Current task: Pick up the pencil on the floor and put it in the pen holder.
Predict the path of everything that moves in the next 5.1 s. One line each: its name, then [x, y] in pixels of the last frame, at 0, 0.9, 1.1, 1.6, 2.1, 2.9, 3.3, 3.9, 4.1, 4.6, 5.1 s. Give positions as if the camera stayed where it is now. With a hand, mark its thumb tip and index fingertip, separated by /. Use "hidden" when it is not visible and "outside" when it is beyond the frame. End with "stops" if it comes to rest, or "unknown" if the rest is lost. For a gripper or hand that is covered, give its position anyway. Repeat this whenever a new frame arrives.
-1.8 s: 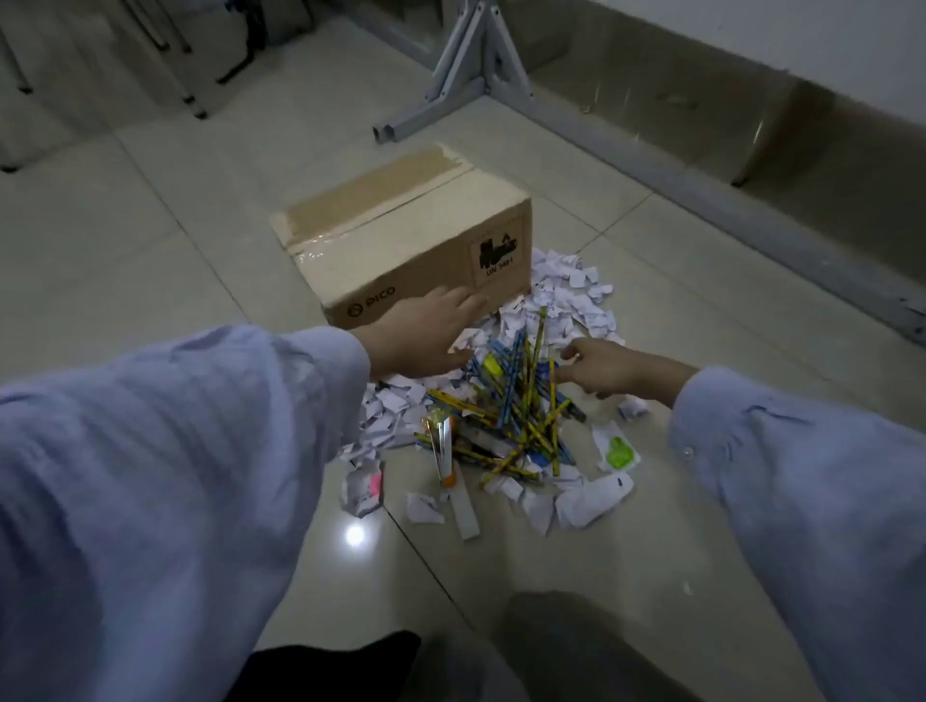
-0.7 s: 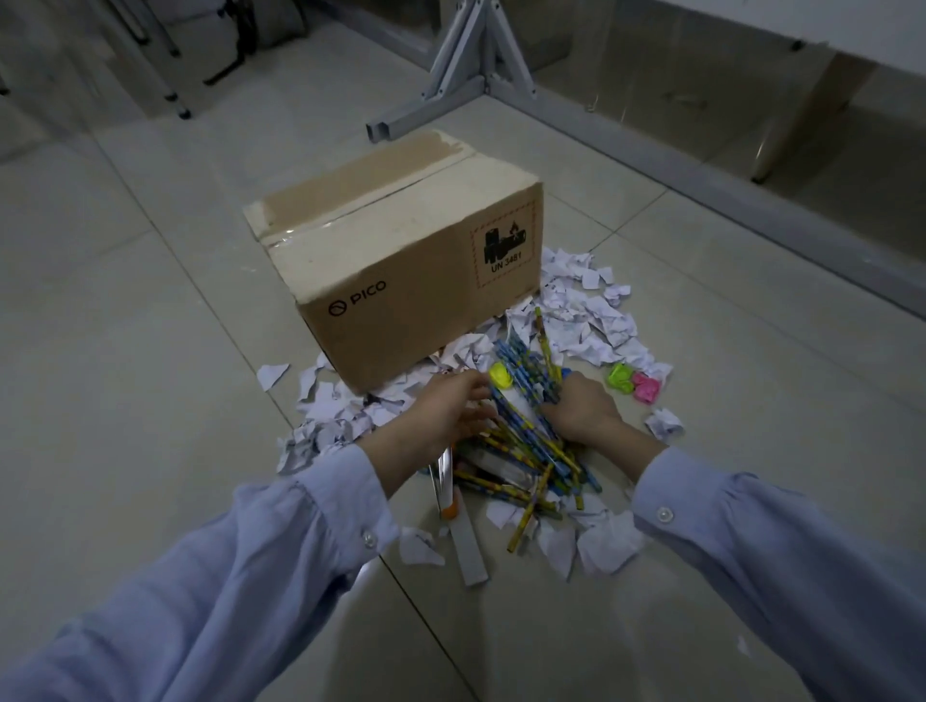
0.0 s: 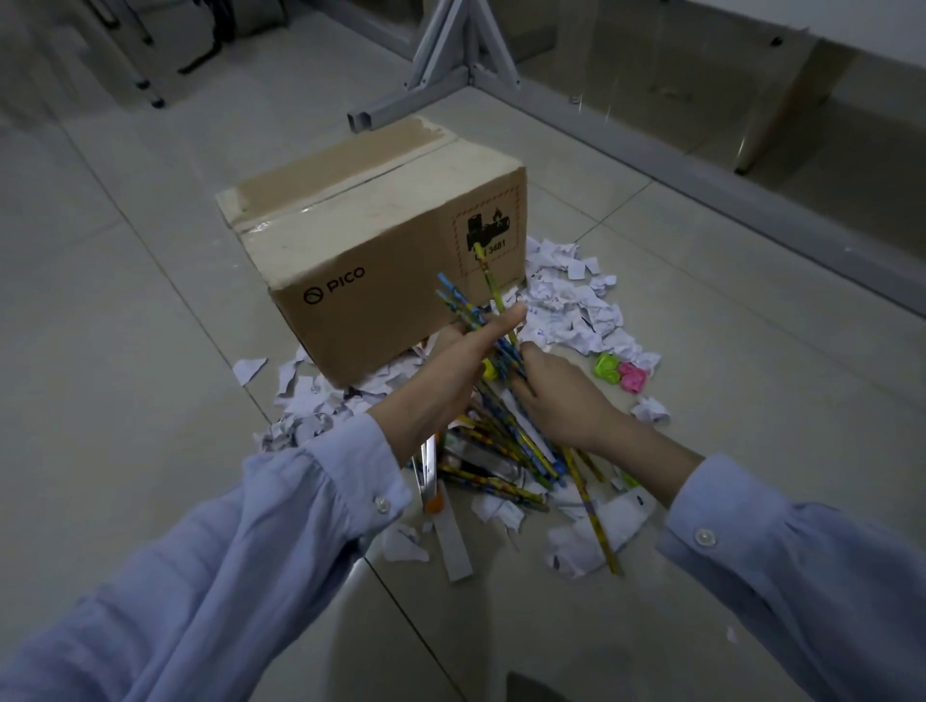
bunch of blue and yellow pencils: [492, 344] [430, 233] [416, 255] [480, 389] [477, 391] [441, 302] [460, 338] [448, 347] [459, 352] [438, 342] [423, 362]
bunch of mostly blue pencils: [518, 437] [518, 437] [518, 437] [518, 437] [518, 437] [518, 437] [518, 437] [518, 437] [518, 437] [518, 437] [523, 406]
pair of yellow pencils: [582, 485] [554, 380] [589, 353] [587, 316] [604, 320] [654, 286] [611, 337] [538, 334] [512, 330] [490, 400] [437, 377]
left hand: [525, 307]/[523, 313] [426, 187]/[447, 198] [409, 193]/[431, 217] [559, 369]/[537, 384] [534, 358]/[541, 378] [465, 269]/[449, 322] [485, 321]/[457, 366] [487, 313]/[482, 332] [499, 321]/[501, 341] [457, 316]/[454, 348] [431, 334]/[432, 356]
right hand: [505, 373]/[516, 376] [518, 361]/[538, 369] [565, 313]/[575, 341] [596, 261]/[579, 275] [623, 279]/[602, 299] [640, 279]/[622, 288] [584, 343]/[579, 353] [544, 353]/[551, 367] [531, 360]/[539, 366] [503, 362]/[507, 379] [514, 387]/[543, 375]

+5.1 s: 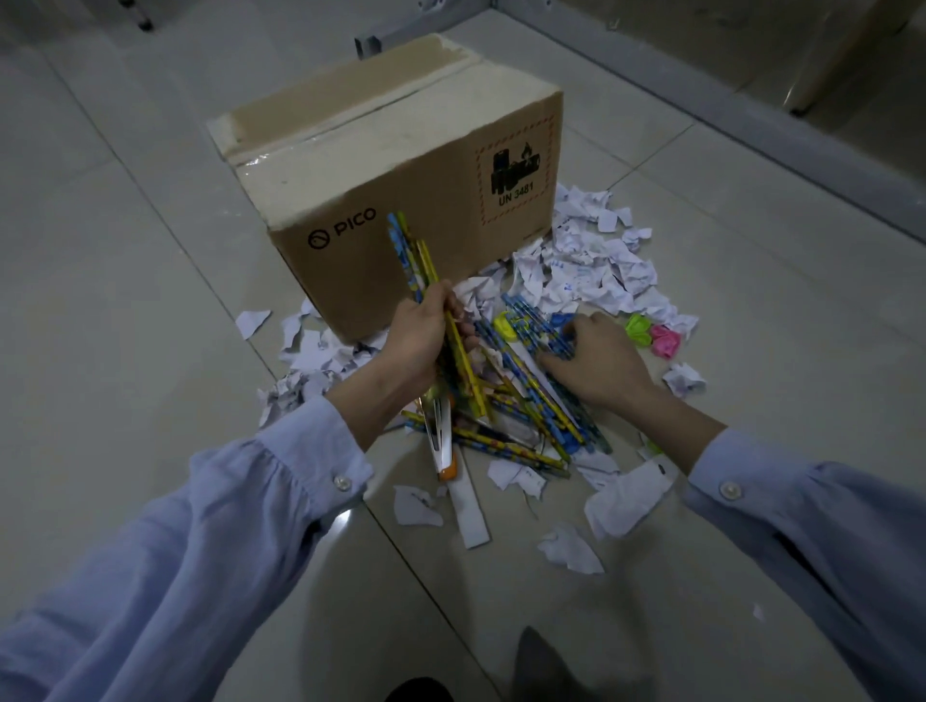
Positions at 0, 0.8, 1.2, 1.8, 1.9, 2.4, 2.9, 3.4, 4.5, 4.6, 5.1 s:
bunch of blue and yellow pencils: [438, 318] [433, 328] [429, 327] [427, 328] [427, 329] [418, 334] [403, 339] [401, 342] [397, 351] [396, 352] [392, 362]
bunch of mostly blue pencils: [553, 369] [579, 348] [605, 341] [630, 352] [631, 354] [568, 358] [532, 372] [577, 326] [519, 380] stops
pair of yellow pencils: [454, 336] [447, 342] [442, 343] [440, 343] [439, 344] [429, 351] [414, 356] [414, 360] [408, 369] [408, 371] [402, 379]
left hand: [448, 288]/[450, 312] [450, 294]/[450, 317] [445, 292]/[444, 316] [441, 291]/[441, 317] [439, 291]/[439, 318] [437, 296]/[435, 322] [429, 305]/[422, 331] [428, 306]/[423, 333] [421, 311]/[417, 344] [421, 312]/[418, 342] [419, 323]/[411, 350]
right hand: [536, 348]/[567, 337] [562, 338]/[579, 329] [594, 307]/[605, 323] [567, 325]/[588, 316] [566, 318]/[590, 321] [515, 376]/[561, 370] [503, 369]/[539, 372] [545, 302]/[562, 323] [495, 410]/[531, 394] [500, 406]/[532, 395] [503, 400]/[537, 396]

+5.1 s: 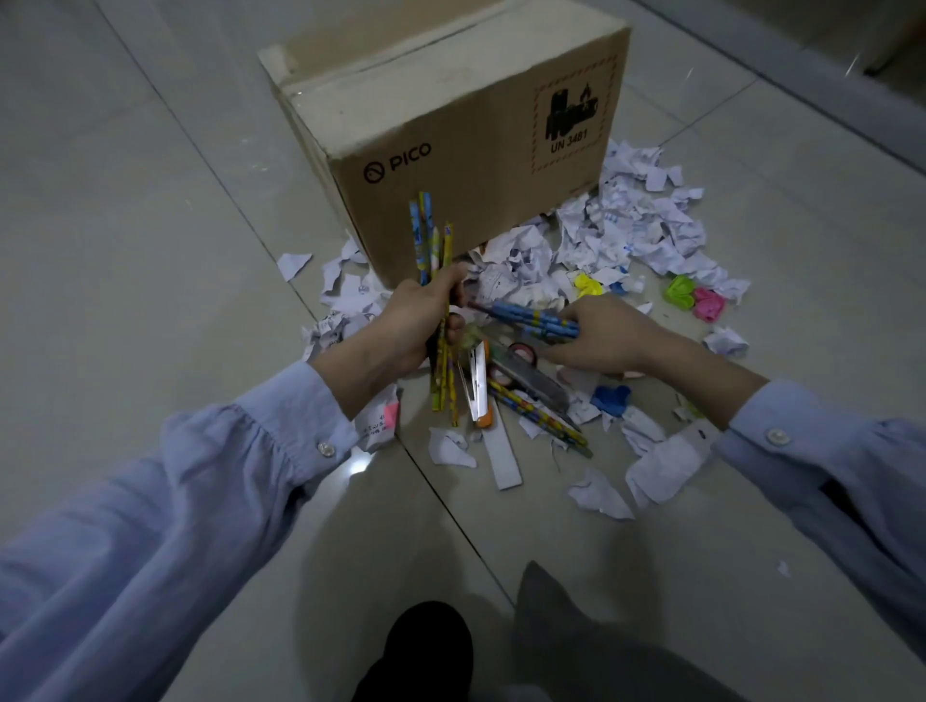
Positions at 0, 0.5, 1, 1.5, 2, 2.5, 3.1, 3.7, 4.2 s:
bunch of blue and yellow pencils: [437, 304] [457, 346] [480, 394] [499, 387] [531, 274] [515, 189] [551, 227] outside hidden
bunch of mostly blue pencils: [564, 327] [649, 334] [707, 332] [732, 331] [804, 327] [846, 279] [862, 234] hidden hidden
left hand: [465, 267]/[457, 292] [511, 329]/[481, 345] [512, 387]/[515, 384] [530, 387]/[540, 380] [549, 299]/[545, 303] [542, 165]/[561, 203] [594, 149]/[586, 183] outside unknown
right hand: [541, 352]/[577, 349] [590, 338]/[626, 342] [657, 325]/[654, 338] [668, 354]/[704, 344] [779, 379]/[747, 356] [762, 310]/[787, 329] [785, 208]/[756, 211] unknown

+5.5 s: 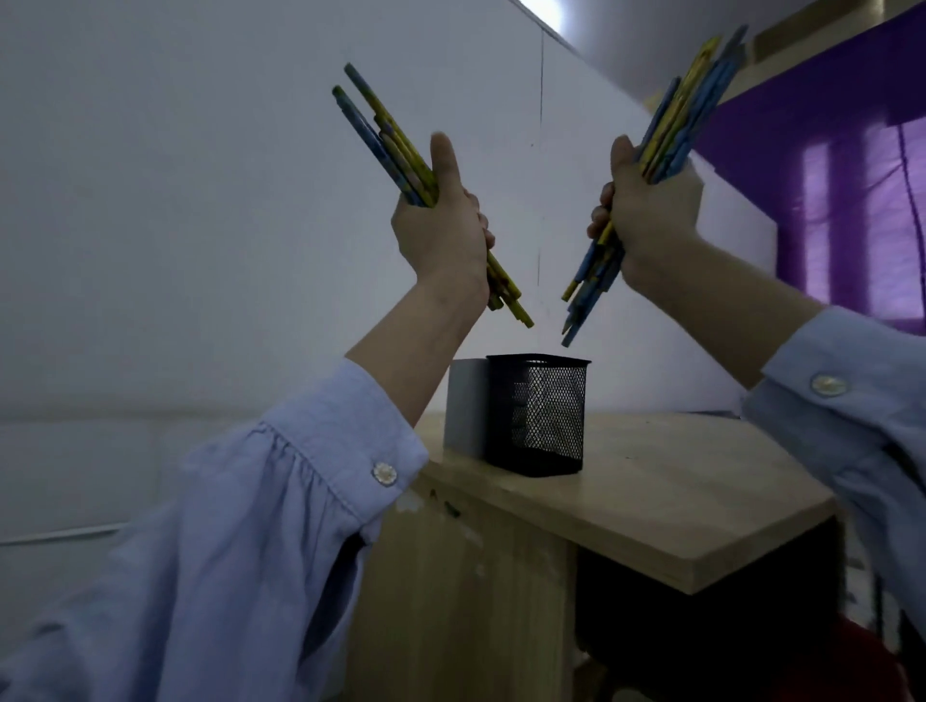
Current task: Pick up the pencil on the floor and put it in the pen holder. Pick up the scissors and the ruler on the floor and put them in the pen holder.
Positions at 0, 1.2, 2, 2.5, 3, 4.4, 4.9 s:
bunch of blue and yellow pencils: [431, 200] [526, 370] [516, 374] hidden hidden hidden hidden
bunch of mostly blue pencils: [651, 181] [567, 358] [554, 383] hidden hidden hidden hidden
left hand: [447, 135]/[461, 195] [522, 253]/[523, 294] [370, 226]/[335, 241] outside unknown
right hand: [620, 139]/[624, 162] [565, 256]/[556, 285] [472, 179]/[487, 210] outside/[59, 268] unknown

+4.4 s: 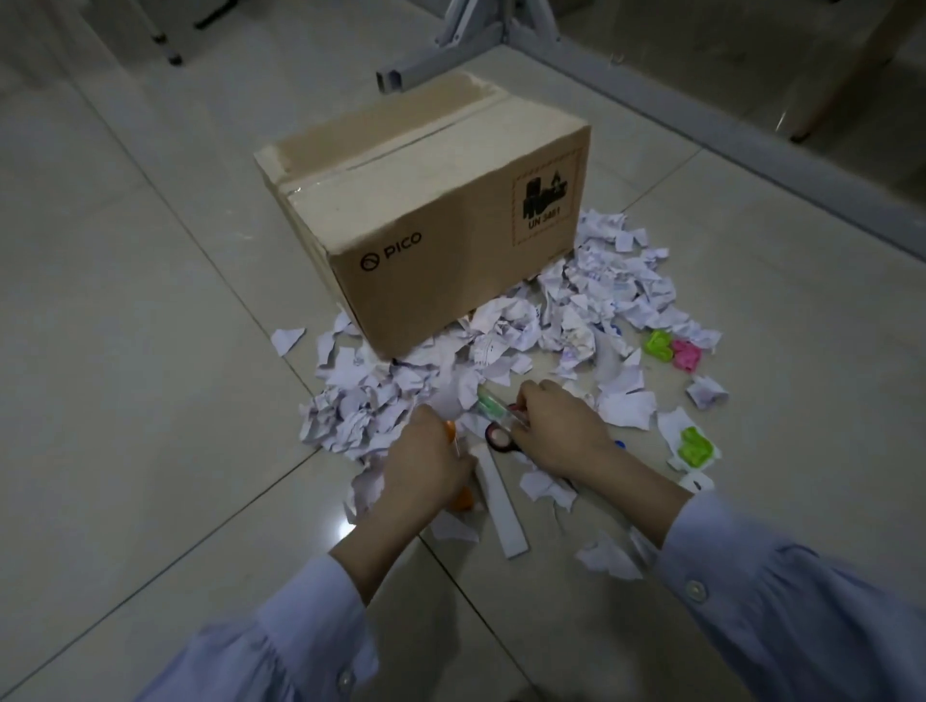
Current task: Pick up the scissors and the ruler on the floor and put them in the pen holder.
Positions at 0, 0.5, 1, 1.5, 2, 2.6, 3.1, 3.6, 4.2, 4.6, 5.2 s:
orange and silver stapler: [457, 466] [443, 465] [444, 485] [447, 445] [430, 452] [426, 470] [458, 444] [580, 328] outside hidden hidden
flat white ruler: [499, 501] [499, 501] [499, 501] [499, 501] [499, 501] [505, 509] [510, 457] [674, 364] hidden hidden hidden
black and red scissors: [506, 436] [503, 438] [520, 439] [517, 430] [516, 428] [498, 451] [544, 408] [736, 307] hidden hidden hidden
clear green box cutter: [501, 411] [499, 415] [530, 398] [514, 416] [524, 414] [496, 435] [532, 376] [746, 244] hidden hidden hidden
left hand: [469, 447]/[437, 426] [470, 443]/[439, 442] [445, 454]/[458, 469] [441, 430]/[446, 423] [434, 427]/[442, 430] [438, 438]/[443, 441] [502, 397]/[510, 406] [684, 298]/[670, 305] unknown
right hand: [511, 420]/[524, 409] [489, 433]/[517, 411] [529, 441]/[553, 429] [513, 448]/[547, 434] [509, 431]/[522, 443] [477, 481]/[517, 468] [503, 431]/[525, 432] [680, 344]/[713, 345] unknown

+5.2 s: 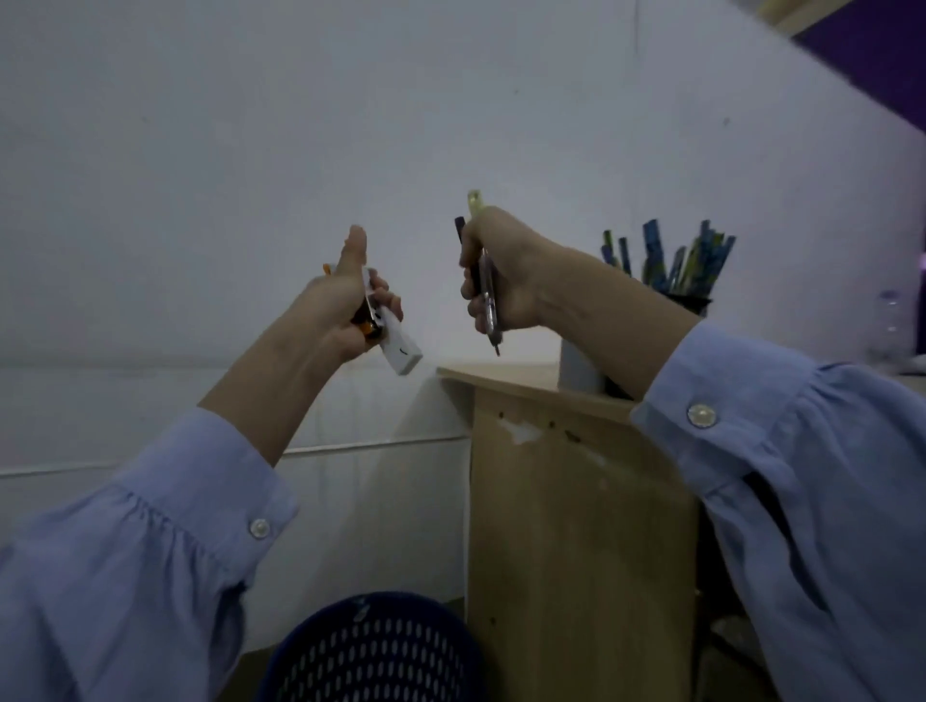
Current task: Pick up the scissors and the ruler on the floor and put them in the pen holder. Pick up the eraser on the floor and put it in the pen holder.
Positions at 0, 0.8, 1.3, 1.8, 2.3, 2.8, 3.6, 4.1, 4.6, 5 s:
orange and silver stapler: [362, 307] [515, 215] [556, 235] [576, 270] [578, 277] [578, 307] [578, 307] hidden hidden hidden
flat white ruler: [391, 330] [538, 239] [578, 261] [590, 291] [594, 293] hidden hidden hidden hidden hidden
black and red scissors: [475, 268] [630, 158] [625, 191] [607, 223] [607, 253] [602, 297] [602, 297] [602, 297] hidden hidden
clear green box cutter: [483, 268] [639, 149] [632, 185] [617, 210] [616, 249] [611, 276] [625, 268] [625, 268] hidden hidden
left hand: [363, 222]/[371, 270] [518, 168]/[527, 190] [567, 196]/[572, 215] [597, 238]/[601, 260] [599, 238]/[605, 268] [580, 256]/[593, 266] [529, 253]/[532, 259] [401, 237]/[389, 229] [45, 258]/[8, 212] outside
right hand: [462, 266]/[469, 259] [625, 178]/[622, 165] [629, 205]/[620, 207] [620, 238]/[611, 237] [611, 265]/[597, 274] [616, 255]/[603, 263] [592, 186]/[581, 200] [416, 205]/[412, 209] [32, 214]/[20, 194] outside

